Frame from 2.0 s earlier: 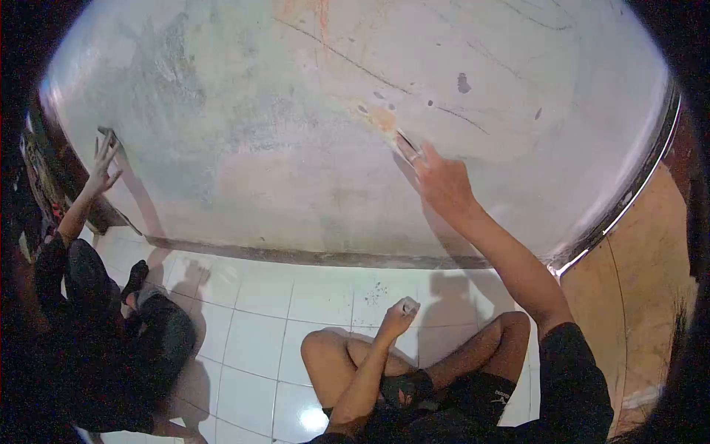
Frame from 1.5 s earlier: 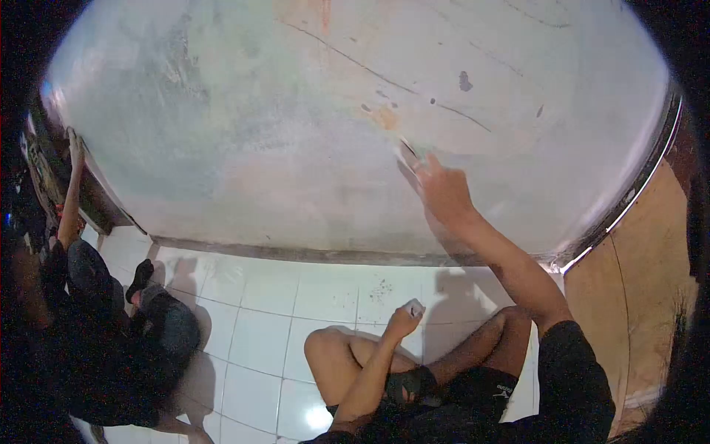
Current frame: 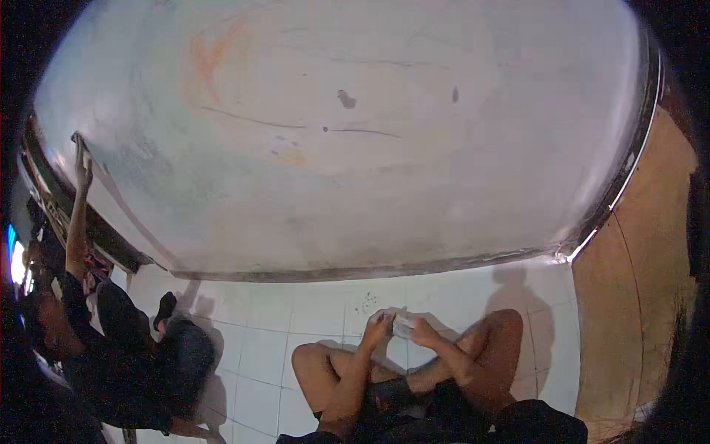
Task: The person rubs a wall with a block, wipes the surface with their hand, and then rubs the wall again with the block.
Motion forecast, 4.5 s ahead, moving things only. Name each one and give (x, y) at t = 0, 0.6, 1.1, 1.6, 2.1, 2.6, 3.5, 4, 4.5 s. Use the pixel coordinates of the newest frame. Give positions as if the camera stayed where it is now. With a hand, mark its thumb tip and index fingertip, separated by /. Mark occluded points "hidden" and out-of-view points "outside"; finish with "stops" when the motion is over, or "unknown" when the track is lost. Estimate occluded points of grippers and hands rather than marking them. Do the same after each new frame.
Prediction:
sanding block: (404, 326) (395, 333) (407, 329) (392, 321) (463, 244) (481, 117) (480, 118) stops
left hand: (393, 315)/(396, 315) (401, 331)/(399, 340) (396, 321)/(399, 332) (391, 317)/(395, 323) (374, 313)/(391, 318) (377, 312)/(395, 314) (389, 313)/(398, 317) (392, 312)/(399, 317) (397, 315)/(401, 319)
right hand: (400, 329)/(399, 319) (396, 340)/(393, 334) (403, 335)/(405, 329) (388, 331)/(385, 319) (463, 251)/(468, 238) (479, 138)/(487, 115) (484, 146)/(490, 118) (473, 147)/(484, 124) (481, 143)/(489, 112)

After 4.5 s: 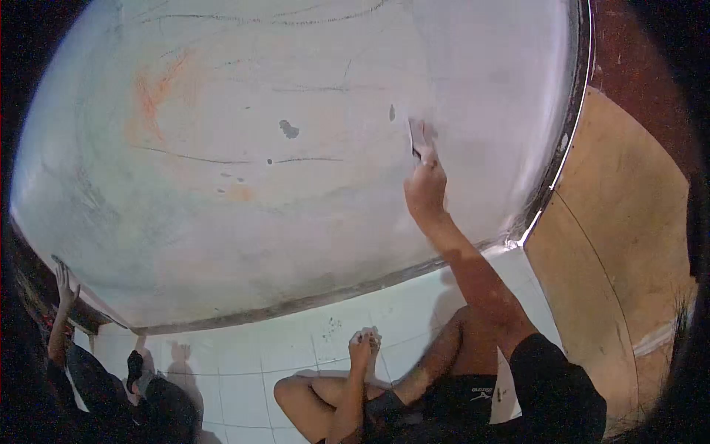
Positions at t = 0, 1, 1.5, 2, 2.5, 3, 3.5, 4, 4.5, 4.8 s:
sanding block: (417, 135) (418, 136) (417, 135) (419, 137) (379, 209) (379, 346) (383, 340) (368, 326) (378, 329) (388, 312)
left hand: (367, 332)/(372, 334) (368, 332)/(372, 335) (371, 336)/(372, 339) (369, 335)/(372, 337) (366, 335)/(370, 337) (363, 333)/(369, 331) (373, 341)/(376, 336) (355, 329)/(353, 325) (368, 329)/(363, 322) (321, 326)/(337, 306)
right hand: (423, 155)/(429, 126) (414, 152)/(423, 135) (423, 154)/(429, 130) (423, 155)/(427, 131) (390, 226)/(382, 202) (385, 353)/(378, 343) (381, 344)/(378, 327) (377, 328)/(372, 321) (375, 329)/(368, 322) (388, 304)/(381, 298)

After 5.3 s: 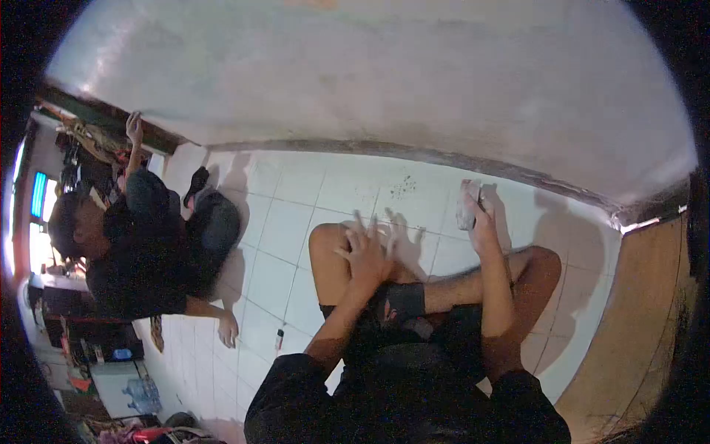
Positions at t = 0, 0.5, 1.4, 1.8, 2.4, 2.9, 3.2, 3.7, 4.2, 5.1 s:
sanding block: (468, 204) (464, 210) (464, 208) (463, 208) (461, 208) (460, 210) (456, 202) (456, 209) (454, 208) (468, 190)
left hand: (391, 242)/(370, 220) (314, 225)/(348, 182) outside/(193, 421) outside outside outside (549, 420)/(612, 356) (607, 367)/(644, 355) (616, 373)/(656, 356) (406, 201)/(402, 205)
right hand: (468, 196)/(464, 188) (462, 202)/(458, 195) (460, 203)/(460, 191) (461, 202)/(460, 190) (458, 203)/(456, 194) (454, 205)/(453, 199) (451, 207)/(453, 201) (446, 210)/(447, 207) (447, 212)/(451, 207) (456, 190)/(465, 177)

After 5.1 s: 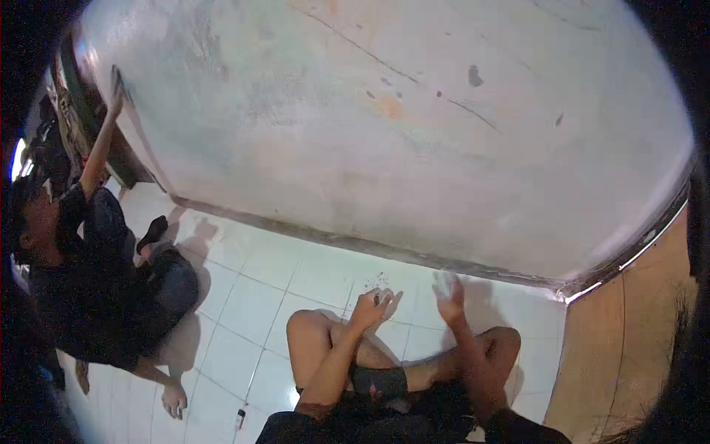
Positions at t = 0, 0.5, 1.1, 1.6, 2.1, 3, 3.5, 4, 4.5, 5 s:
sanding block: (444, 285) (389, 118) (404, 133) (402, 128) (412, 141) (414, 334) (379, 227) (390, 137) (369, 156) (357, 127)
left hand: (392, 295)/(384, 298) (400, 292)/(396, 292) (405, 306)/(398, 301) (402, 302)/(398, 298) (402, 304)/(397, 303) (420, 315)/(426, 315) (384, 237)/(384, 217) (397, 154)/(392, 130) (379, 178)/(377, 162) (372, 155)/(361, 145)
right hand: (434, 286)/(442, 275) (398, 127)/(397, 120) (411, 146)/(409, 136) (412, 140)/(411, 128) (412, 148)/(416, 142) (405, 339)/(412, 325) (426, 308)/(432, 303) (424, 310)/(419, 309) (491, 405)/(495, 404) (479, 422)/(487, 418)

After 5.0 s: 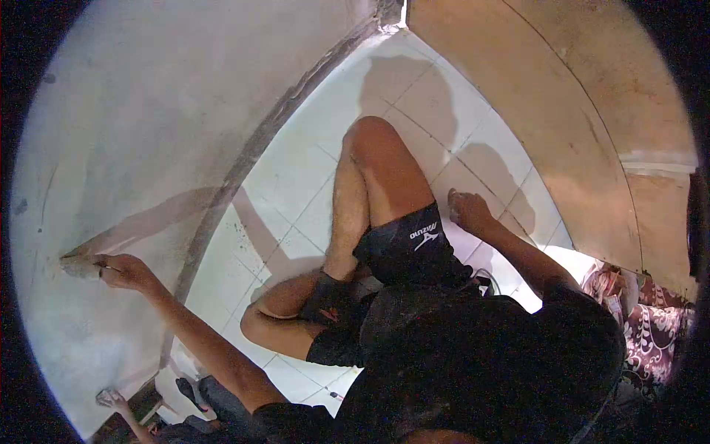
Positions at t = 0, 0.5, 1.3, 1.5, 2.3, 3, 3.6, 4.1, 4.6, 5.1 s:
sanding block: (82, 266) (91, 265) (91, 264) (90, 266) (74, 253) (98, 242) (70, 229) (100, 219) (64, 213) (37, 264)
cigarette: hidden (454, 202) hidden hidden hidden hidden outside outside outside hidden
left hand: (103, 253)/(98, 256) (108, 254)/(108, 254) (112, 250)/(106, 256) (114, 253)/(109, 256) (93, 247)/(68, 257) (113, 239)/(86, 242) (90, 221)/(67, 227) (119, 214)/(90, 216) (85, 208)/(58, 213) (56, 244)/(34, 262)
right hand: (453, 214)/(456, 201) (460, 207)/(470, 202) (483, 236)/(479, 229) (479, 236)/(477, 231) (474, 220)/(472, 207) (272, 280)/(273, 258) unknown

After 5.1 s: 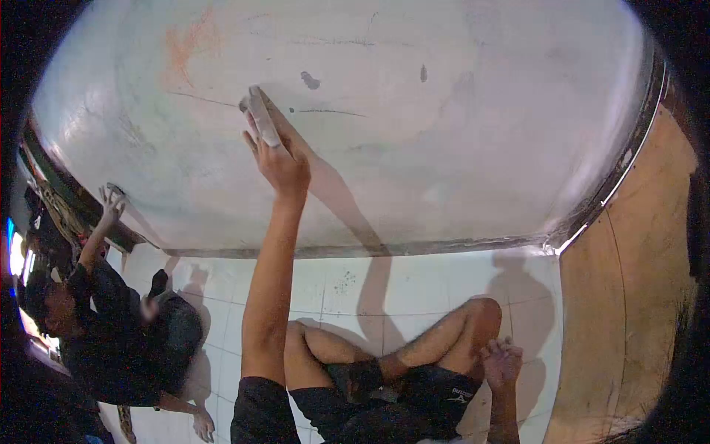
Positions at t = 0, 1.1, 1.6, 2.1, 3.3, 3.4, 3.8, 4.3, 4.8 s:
sanding block: (260, 114) (309, 150) (312, 162) (316, 166) (329, 138) (351, 190) (312, 106) (303, 125) (365, 176)
cigarette: hidden (477, 421) (512, 433) hidden hidden hidden hidden hidden hidden
left hand: (285, 133)/(261, 110) (318, 162)/(308, 136) (322, 171)/(316, 146) (329, 173)/(319, 148) (342, 149)/(327, 121) (355, 190)/(345, 164) (341, 124)/(316, 93) (335, 146)/(312, 117) (374, 185)/(362, 161)
right hand: (506, 345)/(503, 345) (492, 417)/(489, 404) outside (520, 331)/(523, 327) (395, 309)/(395, 304) (381, 317)/(382, 314) (391, 306)/(393, 305) stops

